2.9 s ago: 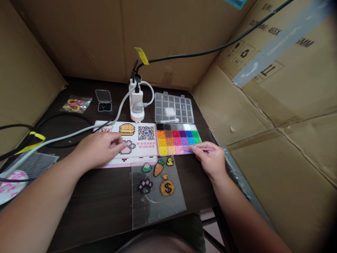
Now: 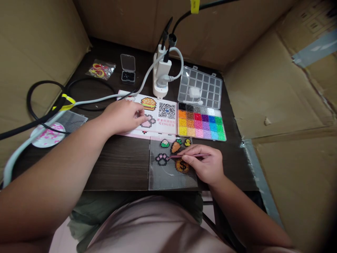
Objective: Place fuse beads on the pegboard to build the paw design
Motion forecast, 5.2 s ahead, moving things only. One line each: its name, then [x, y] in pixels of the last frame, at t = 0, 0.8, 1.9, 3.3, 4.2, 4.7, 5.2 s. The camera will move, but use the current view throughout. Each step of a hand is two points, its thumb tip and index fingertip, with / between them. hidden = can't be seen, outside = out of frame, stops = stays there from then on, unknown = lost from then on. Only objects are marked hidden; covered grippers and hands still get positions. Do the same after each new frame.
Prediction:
pink tweezers: [188, 156] [189, 156] [245, 106] [215, 113] [230, 109] [235, 112] [236, 111]
right hand: [180, 155]/[184, 158] [180, 155]/[185, 159] [241, 99]/[240, 106] [204, 112]/[204, 106] [255, 95]/[223, 105] [229, 102]/[225, 108] [228, 103]/[229, 105]

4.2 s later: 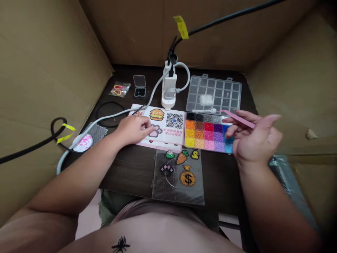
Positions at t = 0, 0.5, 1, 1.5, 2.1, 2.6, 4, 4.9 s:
pink tweezers: [242, 121] [249, 124] [253, 123] [276, 131] [241, 153] [236, 150] [185, 175] [184, 177]
right hand: [273, 106]/[235, 116] [241, 113]/[238, 120] [242, 113]/[243, 115] [256, 122]/[255, 122] [226, 145]/[225, 145] [223, 144]/[223, 145] [181, 176]/[176, 179] [176, 178]/[170, 182]

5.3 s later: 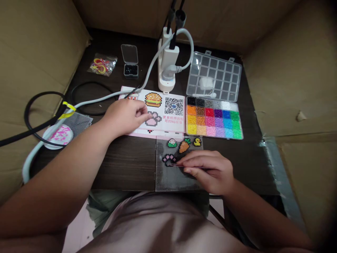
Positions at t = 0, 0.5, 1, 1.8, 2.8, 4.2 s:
pink tweezers: [193, 166] [240, 135] stops
right hand: [183, 168]/[180, 172] [230, 131]/[229, 132] [229, 129]/[227, 131] [226, 127]/[224, 129] [233, 127]/[229, 130] [229, 128]/[226, 131]

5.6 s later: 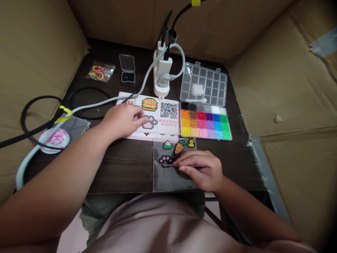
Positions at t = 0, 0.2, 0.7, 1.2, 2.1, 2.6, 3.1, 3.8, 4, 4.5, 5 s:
pink tweezers: [188, 166] [188, 165] [226, 144] [229, 134] [227, 134] [232, 135] [193, 166] [189, 165] [189, 166] [240, 137] [229, 136]
right hand: [179, 166]/[176, 171] [179, 167]/[175, 171] [214, 139]/[212, 142] [217, 130]/[216, 133] [216, 129]/[214, 131] [219, 129]/[216, 131] [183, 166]/[182, 171] [179, 166]/[178, 170] [179, 167]/[177, 170] [225, 132]/[224, 133] [217, 132]/[216, 134]

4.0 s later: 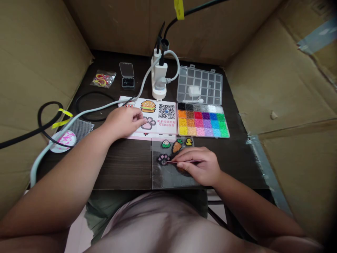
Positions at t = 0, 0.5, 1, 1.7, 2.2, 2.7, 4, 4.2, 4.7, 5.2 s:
pink tweezers: [185, 162] [235, 134] [225, 134] [227, 135] [226, 135] [216, 142] [186, 160] [186, 161] [236, 133] [224, 133]
right hand: [176, 163]/[174, 166] [220, 129]/[220, 131] [213, 130]/[213, 132] [216, 130]/[216, 133] [215, 130]/[215, 133] [204, 141]/[203, 143] [176, 162]/[174, 166] [176, 162]/[174, 166] [221, 128]/[222, 129] [214, 128]/[214, 131]

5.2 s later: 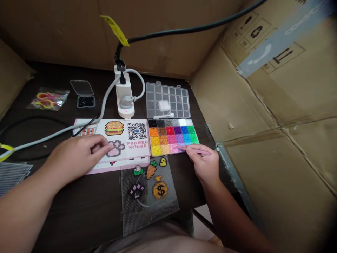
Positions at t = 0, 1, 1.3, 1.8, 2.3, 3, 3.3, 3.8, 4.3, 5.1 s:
pink tweezers: [194, 150] [175, 172] [160, 191] [158, 192] [158, 191] [169, 181] [210, 147] [196, 152] [196, 151] [183, 172]
right hand: [184, 146]/[185, 147] [168, 172]/[169, 173] [151, 194]/[150, 198] [149, 196]/[148, 199] [149, 197]/[148, 199] [162, 180]/[161, 181] [198, 145]/[199, 144] [186, 149]/[187, 148] [185, 148]/[186, 148] [173, 173]/[173, 173]

